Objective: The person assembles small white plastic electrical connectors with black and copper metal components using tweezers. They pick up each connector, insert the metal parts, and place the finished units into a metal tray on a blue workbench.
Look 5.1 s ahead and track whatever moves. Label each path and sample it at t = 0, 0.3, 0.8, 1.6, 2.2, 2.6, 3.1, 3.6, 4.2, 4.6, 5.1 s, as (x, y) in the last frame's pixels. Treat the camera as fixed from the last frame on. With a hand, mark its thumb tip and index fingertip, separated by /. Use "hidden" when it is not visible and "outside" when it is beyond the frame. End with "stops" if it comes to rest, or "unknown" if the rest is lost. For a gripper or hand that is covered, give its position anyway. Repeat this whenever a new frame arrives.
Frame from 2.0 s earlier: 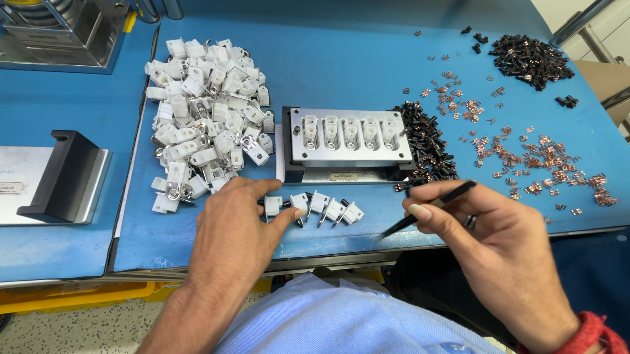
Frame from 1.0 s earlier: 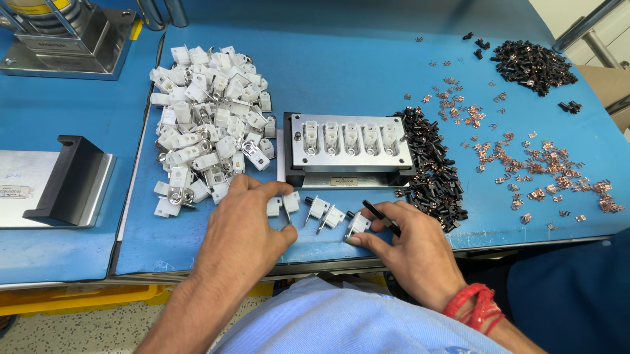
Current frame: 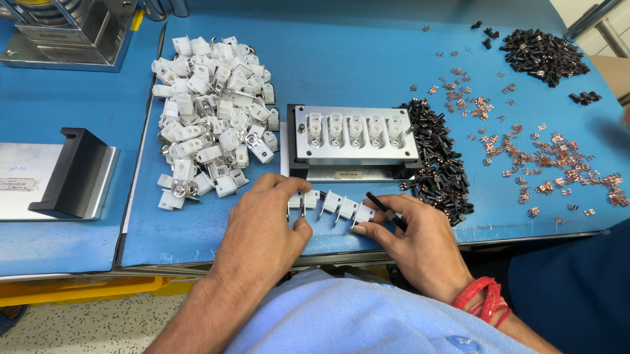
black tweezers: (387, 211) (386, 209) (387, 208) (399, 199) (416, 195) (408, 216) (408, 218) (379, 172) (381, 198) (388, 200) (431, 205)
white plastic connector: (332, 203) (334, 203) (335, 204) (327, 190) stops
white plastic connector: (348, 208) (351, 207) (351, 206) (343, 190) stops
white plastic connector: (363, 214) (366, 210) (366, 207) (358, 189) stops
white plastic connector: hidden hidden hidden hidden hidden (234, 146) (287, 148) (316, 201) (311, 206) (261, 189) (279, 191)
small black and copper insert: hidden hidden hidden hidden (399, 191) (386, 223) (375, 226) (328, 189) (328, 203) hidden hidden
left hand: (302, 226)/(304, 185) (306, 223)/(297, 182) (310, 228)/(303, 175) (312, 215)/(283, 168) (286, 208)/(270, 167) (256, 175)/(265, 139) (286, 161)/(286, 140) (319, 179)/(335, 175) (332, 217)/(329, 197) (272, 204)/(264, 180) (283, 207)/(280, 170)
right hand: (358, 229)/(369, 202) (367, 225)/(372, 195) (367, 222)/(374, 191) (373, 221)/(375, 183) (395, 205)/(413, 196) (375, 228)/(396, 219) (380, 232)/(382, 234) (346, 193)/(345, 193) (370, 211)/(364, 188) (378, 216)/(368, 194) (423, 215)/(415, 197)

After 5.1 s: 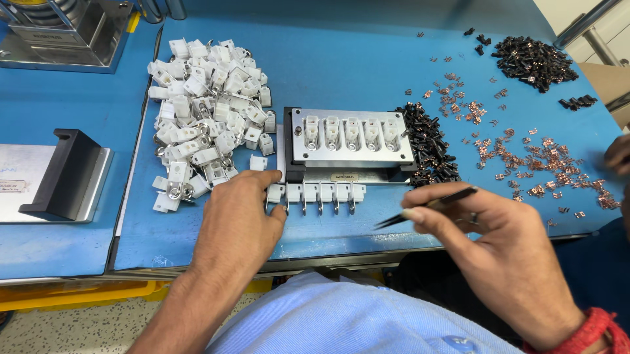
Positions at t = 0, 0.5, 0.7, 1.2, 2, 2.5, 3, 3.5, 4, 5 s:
black tweezers: (426, 207) (436, 201) (422, 195) (401, 187) (399, 157) (410, 197) (404, 185) (382, 203) (382, 209) (399, 219)
white plastic connector: (293, 193) (293, 193) (293, 193) (293, 193) (293, 193) (293, 193) (293, 193) (293, 193) (293, 193) (308, 193)
white plastic connector: (310, 193) (310, 193) (310, 193) (310, 193) (310, 193) (310, 193) (310, 193) (310, 193) (310, 193) (324, 192)
white plastic connector: (327, 193) (327, 193) (327, 193) (327, 193) (327, 193) (327, 193) (327, 193) (327, 193) (327, 193) (340, 192)
white plastic connector: (343, 193) (343, 193) (343, 193) (343, 193) (343, 193) (343, 193) (343, 193) (343, 193) (343, 193) (355, 191)
white plastic connector: (357, 193) (357, 193) (357, 193) (357, 193) (357, 193) (357, 193) (357, 193) (357, 193) (357, 193) (370, 190)
white plastic connector: (276, 194) (279, 193) (279, 193) (279, 193) (279, 193) (279, 193) (279, 193) (279, 193) (279, 193) (292, 194)
white plastic connector: (258, 164) (258, 164) (257, 164) (266, 165) (348, 161) (332, 178) (324, 200) (243, 190) (260, 190) (274, 193)
small black and copper insert: hidden (412, 199) (399, 196) (373, 208) (354, 146) (340, 173) (338, 197) hidden hidden hidden
left hand: (279, 210)/(276, 173) (252, 181)/(255, 151) (248, 179)/(256, 150) (257, 176)/(265, 151) (333, 175)/(335, 151) (343, 190)/(344, 165) (338, 214)/(338, 193) (258, 203)/(248, 180) (263, 206)/(262, 174) (276, 204)/(272, 174)
right hand: (419, 217)/(411, 199) (420, 209)/(427, 195) (403, 203)/(419, 190) (385, 195)/(387, 214) (368, 141)/(365, 156) (384, 198)/(379, 192) (388, 197)/(385, 176) (367, 219)/(362, 197) (367, 225)/(363, 204) (385, 199)/(376, 199)

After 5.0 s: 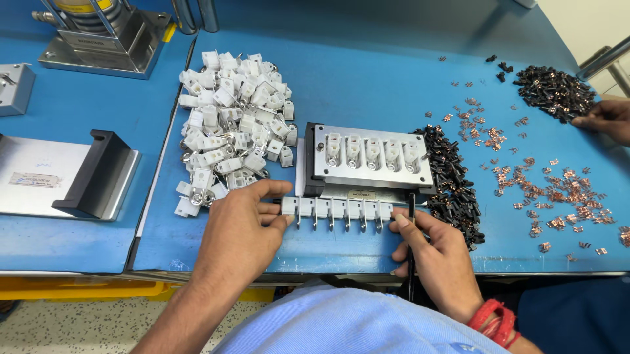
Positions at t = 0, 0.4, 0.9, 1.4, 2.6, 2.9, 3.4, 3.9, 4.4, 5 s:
black tweezers: (411, 241) (415, 235) (415, 239) (412, 234) (449, 190) (449, 201) (380, 248) (357, 246) (342, 234) (328, 204)
white plastic connector: (385, 210) (394, 213) (395, 214) stops
white plastic connector: (306, 207) (316, 208) stops
white plastic connector: (289, 206) (299, 205) (301, 207) stops
white plastic connector: hidden hidden hidden hidden hidden (239, 187) (243, 193) (257, 207) (268, 227) (288, 215)
small black and copper insert: hidden hidden hidden hidden hidden hidden (357, 252) (330, 249) (310, 239) (298, 232)
left hand: (290, 217)/(288, 187) (295, 216)/(295, 183) (299, 217)/(296, 189) (297, 215)/(295, 193) (292, 198)/(284, 185) (289, 206)/(281, 188) (250, 219)/(237, 193) (260, 243)/(244, 215) (282, 239)/(267, 215) (299, 232)/(299, 196)
right hand: (399, 220)/(389, 219) (404, 225)/(398, 218) (403, 226)/(399, 219) (402, 227)/(393, 224) (439, 206)/(444, 198) (435, 220)/(439, 206) (359, 258)/(367, 244) (329, 257)/(341, 246) (316, 244)/(320, 238) (307, 219)/(309, 214)

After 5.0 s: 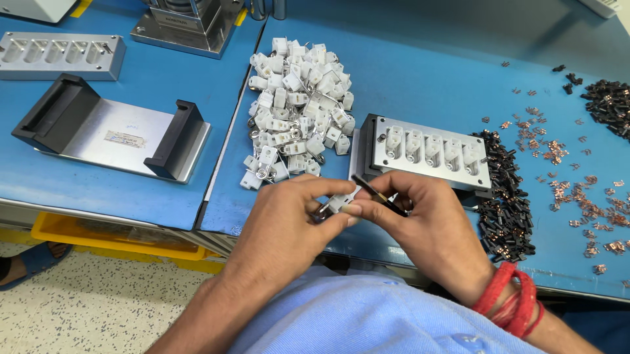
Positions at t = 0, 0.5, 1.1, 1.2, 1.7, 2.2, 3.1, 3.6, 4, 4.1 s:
black tweezers: (380, 197) (411, 212) (413, 202) (422, 210) (467, 244) (534, 266) (443, 251) (437, 182) stops
white plastic connector: (340, 202) (332, 214) (323, 192) (325, 191) (337, 193) stops
white plastic connector: hidden hidden hidden hidden hidden (314, 168) (314, 153) (366, 176) (373, 188) (377, 192)
small black and copper insert: hidden hidden hidden hidden hidden (496, 257) (407, 254) (394, 189) (390, 190) hidden
left hand: (351, 219)/(352, 185) (344, 225)/(343, 205) (325, 206)/(323, 182) (326, 203)/(323, 178) (329, 208)/(332, 171) (315, 179)/(323, 159) (321, 162)/(309, 144) (384, 183)/(377, 164) (376, 203)/(380, 183) (392, 203)/(396, 179)
right hand: (358, 208)/(358, 204) (411, 225)/(408, 206) (410, 214)/(405, 193) (416, 220)/(411, 200) (464, 250)/(462, 233) (508, 260)/(507, 252) (418, 264)/(412, 257) (418, 197)/(408, 195) (406, 194)/(399, 191) (408, 198)/(401, 195)

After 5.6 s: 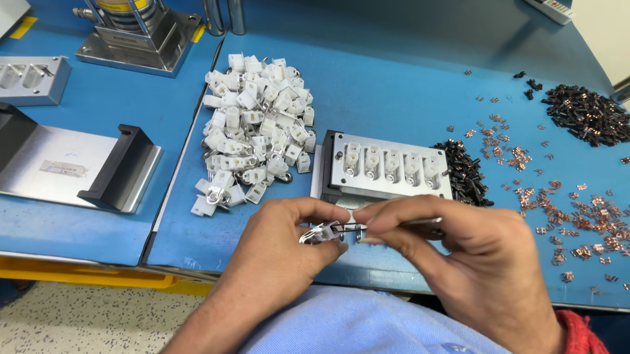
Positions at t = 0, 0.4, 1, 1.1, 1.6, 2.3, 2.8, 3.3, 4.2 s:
black tweezers: (389, 225) (393, 209) (415, 204) (426, 210) (449, 244) (438, 248) (440, 250) stops
white plastic connector: (333, 218) (333, 218) (333, 218) (333, 218) (333, 218) (338, 219) (344, 219) stops
white plastic connector: (349, 220) (349, 220) (349, 220) (349, 220) (349, 220) (354, 221) (360, 221) stops
white plastic connector: (366, 222) (366, 222) (366, 222) (366, 222) (366, 222) (369, 223) (377, 224) stops
white plastic connector: (381, 224) (381, 224) (381, 224) (381, 224) (381, 224) (385, 225) (392, 226) stops
white plastic connector: (412, 229) (412, 229) (412, 229) (412, 229) (412, 229) (416, 230) (423, 231) stops
white plastic connector: (325, 217) (325, 217) (325, 217) (325, 217) (325, 217) (330, 218) (336, 218) stops
white plastic connector: (317, 215) (317, 215) (317, 215) (317, 215) (317, 215) (321, 216) (328, 216) stops
white plastic connector: (300, 213) (300, 213) (300, 213) (300, 213) (300, 213) (304, 214) (311, 214) stops
white plastic connector: (322, 233) (272, 209) (283, 215) (282, 215) (283, 212) (288, 212) (295, 212) stops
left hand: (345, 242)/(345, 217) (275, 224)/(269, 200) (281, 232)/(282, 206) (280, 234)/(281, 208) (281, 223)/(279, 197) (282, 222)/(286, 197) (297, 227)/(297, 195) (313, 240)/(297, 191) (314, 234)/(299, 189)
right hand: (384, 238)/(378, 224) (389, 223)/(378, 200) (412, 216)/(402, 198) (423, 223)/(416, 207) (435, 246)/(434, 251) (412, 242)/(423, 229) (415, 244)/(421, 234) (410, 252)/(432, 227) (393, 252)/(432, 232)

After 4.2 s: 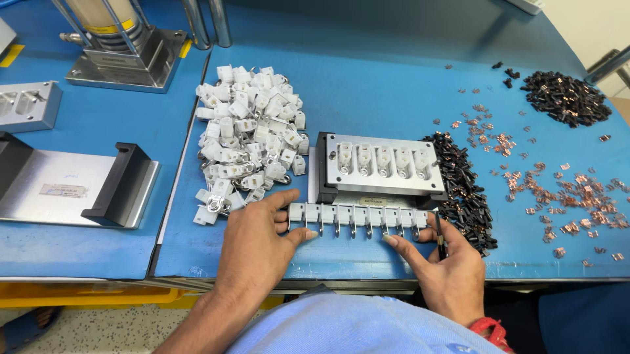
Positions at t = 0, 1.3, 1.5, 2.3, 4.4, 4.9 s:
black tweezers: (440, 237) (437, 242) (442, 248) (434, 265) (436, 247) (432, 250)
metal five-slot tray filled with connectors: (384, 163) (384, 163) (384, 163) (214, 116) (94, 177) (94, 177)
empty metal five-slot tray: (24, 105) (24, 105) (24, 105) (24, 105) (352, 97) (375, 169)
left hand: (313, 232)/(295, 190) (318, 232)/(301, 193) (363, 212)/(359, 203) (183, 139)/(200, 127) (373, 167)/(400, 66) (381, 197)/(393, 142)
right hand: (392, 244)/(428, 221) (404, 249)/(433, 217) (407, 252)/(433, 222) (405, 261)/(417, 253) (404, 247)/(413, 256) (399, 248)/(409, 257)

